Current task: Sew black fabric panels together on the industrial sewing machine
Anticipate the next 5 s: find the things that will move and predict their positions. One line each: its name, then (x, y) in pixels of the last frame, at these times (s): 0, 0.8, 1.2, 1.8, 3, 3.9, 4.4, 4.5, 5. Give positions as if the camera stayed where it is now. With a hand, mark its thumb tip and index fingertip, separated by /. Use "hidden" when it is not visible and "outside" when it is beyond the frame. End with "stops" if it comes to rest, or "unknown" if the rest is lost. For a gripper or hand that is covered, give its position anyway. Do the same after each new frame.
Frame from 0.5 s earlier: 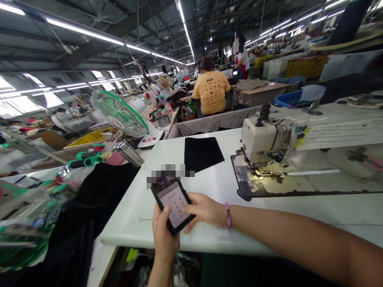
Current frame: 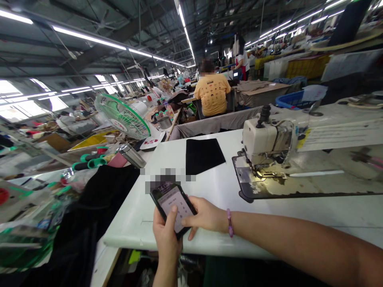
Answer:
left hand: (175, 204)/(169, 199) (169, 209)/(171, 202) (169, 208)/(172, 202) (168, 209)/(169, 204) (169, 216)/(169, 196) stops
right hand: (179, 229)/(177, 210) (180, 227)/(175, 209) (180, 228)/(176, 210) (182, 224)/(174, 211) (184, 217)/(178, 207) (182, 229)/(176, 209) (183, 228)/(179, 209) (181, 226)/(179, 209) (181, 220)/(177, 206)

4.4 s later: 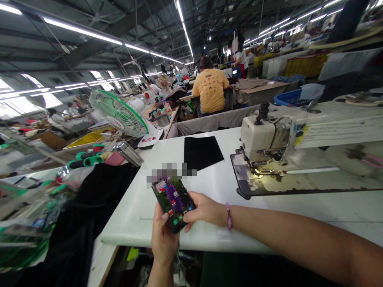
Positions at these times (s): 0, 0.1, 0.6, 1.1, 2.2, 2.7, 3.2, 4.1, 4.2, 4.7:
left hand: (166, 211)/(166, 194) (168, 211)/(168, 194) (168, 211)/(166, 195) (156, 182)/(148, 185) (147, 191)/(150, 186) (147, 191)/(150, 185) (148, 190)/(151, 185) (156, 185)/(148, 188) (155, 185)/(148, 188) (149, 194)/(154, 189)
right hand: (181, 225)/(177, 207) (179, 223)/(177, 206) (179, 217)/(174, 204) (178, 219)/(174, 207) (185, 224)/(172, 206) stops

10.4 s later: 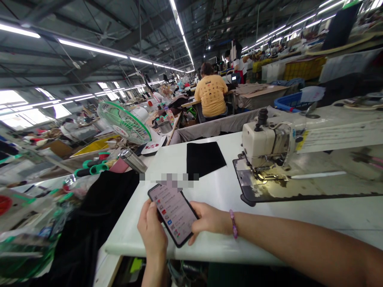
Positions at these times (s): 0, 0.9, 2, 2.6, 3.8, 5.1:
right hand: (190, 237)/(175, 217) (189, 238)/(175, 218) (191, 238)/(176, 218) (190, 228)/(177, 218) (182, 225)/(177, 217) (192, 239)/(175, 218)

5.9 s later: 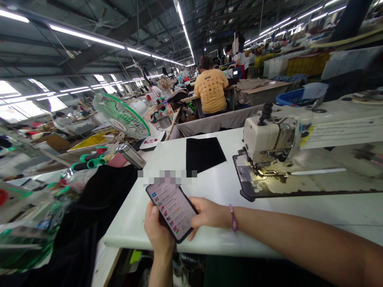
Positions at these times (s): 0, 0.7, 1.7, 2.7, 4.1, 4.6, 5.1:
right hand: (189, 231)/(175, 214) (182, 221)/(177, 214) (182, 224)/(177, 214) (180, 218)/(174, 212) (190, 236)/(174, 214) (190, 232)/(178, 216) (183, 232)/(179, 214)

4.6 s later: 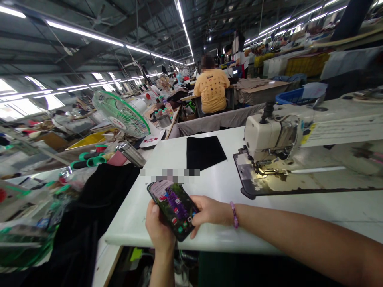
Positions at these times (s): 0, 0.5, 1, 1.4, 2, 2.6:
right hand: (192, 229)/(179, 214) (185, 229)/(180, 212) (179, 212)/(182, 206) (184, 214)/(183, 205) (179, 217)/(183, 204) (182, 209)/(184, 204)

